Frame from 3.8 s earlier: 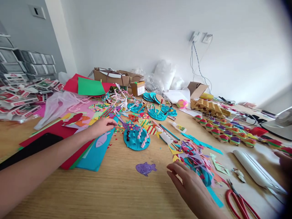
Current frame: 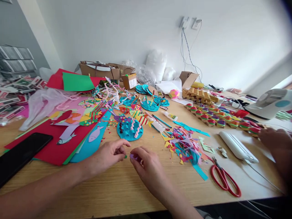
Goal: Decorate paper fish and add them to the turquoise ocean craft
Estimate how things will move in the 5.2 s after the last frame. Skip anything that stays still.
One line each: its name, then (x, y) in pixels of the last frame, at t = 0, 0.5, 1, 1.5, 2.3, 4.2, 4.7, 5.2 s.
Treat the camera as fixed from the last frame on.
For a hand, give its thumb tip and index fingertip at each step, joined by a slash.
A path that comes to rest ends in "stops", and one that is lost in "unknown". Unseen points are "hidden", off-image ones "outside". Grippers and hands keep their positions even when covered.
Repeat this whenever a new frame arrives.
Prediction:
red-handled scissors: (223, 176) (223, 176) (223, 176) (223, 176) (223, 176) (226, 170) (203, 144) (179, 130)
left hand: (125, 156)/(130, 149) (125, 156)/(130, 145) (127, 156)/(132, 146) (126, 157)/(132, 148) (126, 158)/(135, 162) unknown
right hand: (133, 158)/(129, 157) (129, 157)/(125, 158) (132, 157)/(128, 160) (138, 155)/(136, 158) (141, 154)/(138, 156) (225, 172)/(226, 171) (197, 144)/(199, 145) (177, 132)/(177, 129)

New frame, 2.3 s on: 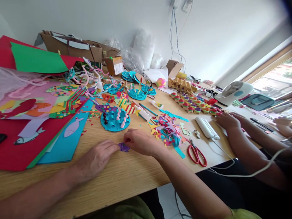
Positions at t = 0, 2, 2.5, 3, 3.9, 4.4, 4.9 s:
red-handled scissors: (196, 152) (199, 149) (183, 130) (164, 118) (175, 114) (185, 124) (188, 137)
red paper strip: hidden hidden hidden hidden (164, 116) (166, 124) (164, 137)
right hand: (128, 144)/(125, 146) (198, 150)/(199, 149) (180, 130)/(181, 130) (162, 120)/(163, 117) (172, 116)/(174, 116) (172, 128)/(177, 123) (178, 131)/(181, 133)

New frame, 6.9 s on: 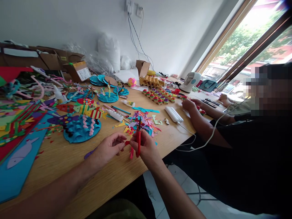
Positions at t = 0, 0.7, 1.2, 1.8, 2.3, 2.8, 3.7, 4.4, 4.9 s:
red-handled scissors: (139, 140) (132, 159) (131, 159) (130, 160) (130, 161) (133, 162) (134, 162) stops
red paper strip: (131, 150) (127, 137) (128, 139) (128, 140) (132, 141) (133, 143) stops
left hand: (129, 145)/(128, 143) (125, 137)/(128, 139) (126, 138)/(129, 141) (125, 140)/(128, 143) (125, 141)/(126, 144) (124, 141)/(124, 145) (125, 140)/(125, 145) (126, 144)/(126, 149) (125, 144)/(126, 147)
right hand: (127, 142)/(133, 137) (124, 152)/(130, 157) (123, 151)/(129, 156) (123, 152)/(130, 158) (123, 153)/(131, 159) (124, 155)/(134, 163) (126, 156)/(135, 163) stops

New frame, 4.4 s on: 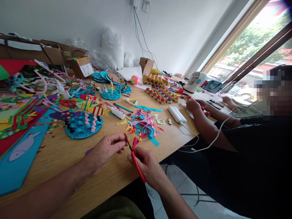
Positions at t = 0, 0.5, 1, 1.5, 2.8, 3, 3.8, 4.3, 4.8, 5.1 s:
red-handled scissors: (136, 162) (137, 163) (137, 163) (137, 163) (138, 163) (143, 155) (150, 152) (152, 146) stops
small red paper dot: hidden hidden hidden (123, 141) (124, 144) (119, 143) (94, 147) (94, 151) hidden hidden
left hand: (129, 143)/(128, 148) (128, 143)/(127, 146) (126, 141)/(124, 145) (125, 142)/(124, 146) (126, 145)/(123, 148) (122, 144)/(117, 147) (95, 146)/(92, 152) (95, 150)/(95, 155) (90, 148)/(91, 153) (82, 153)/(89, 155)
right hand: (128, 156)/(135, 163) (128, 156)/(137, 164) (128, 157)/(138, 165) (128, 158)/(135, 164) (130, 158)/(140, 165) (137, 150)/(145, 157) (145, 141)/(144, 145) (100, 147)/(96, 150) (99, 146)/(96, 150) (97, 147)/(96, 150)

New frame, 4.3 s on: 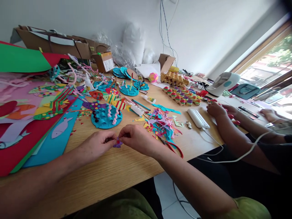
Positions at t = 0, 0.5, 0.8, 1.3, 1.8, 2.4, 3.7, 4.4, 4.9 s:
left hand: (119, 141)/(117, 146) (113, 139)/(113, 143) (106, 142)/(111, 145) (105, 143)/(110, 147) (105, 143)/(109, 147) (105, 143)/(110, 147) (104, 143)/(110, 145) (95, 129)/(101, 130) (85, 107)/(84, 106)
right hand: (122, 140)/(118, 141) (121, 138)/(118, 142) (118, 138)/(116, 141) (116, 139)/(115, 141) (116, 139)/(116, 140) (117, 138)/(114, 141) (117, 138)/(115, 141) (128, 143)/(126, 146) (131, 155)/(129, 160)

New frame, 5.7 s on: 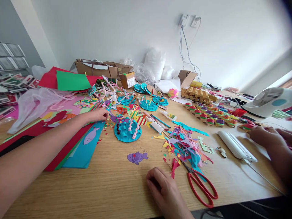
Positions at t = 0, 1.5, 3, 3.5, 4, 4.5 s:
small green paper dot: hidden hidden hidden (119, 141) (129, 151) (131, 154)
right hand: (151, 180)/(148, 185) (149, 180)/(147, 184) (149, 179)/(148, 184) (129, 158)/(127, 161) (129, 153)/(130, 156) (131, 155)/(132, 159)

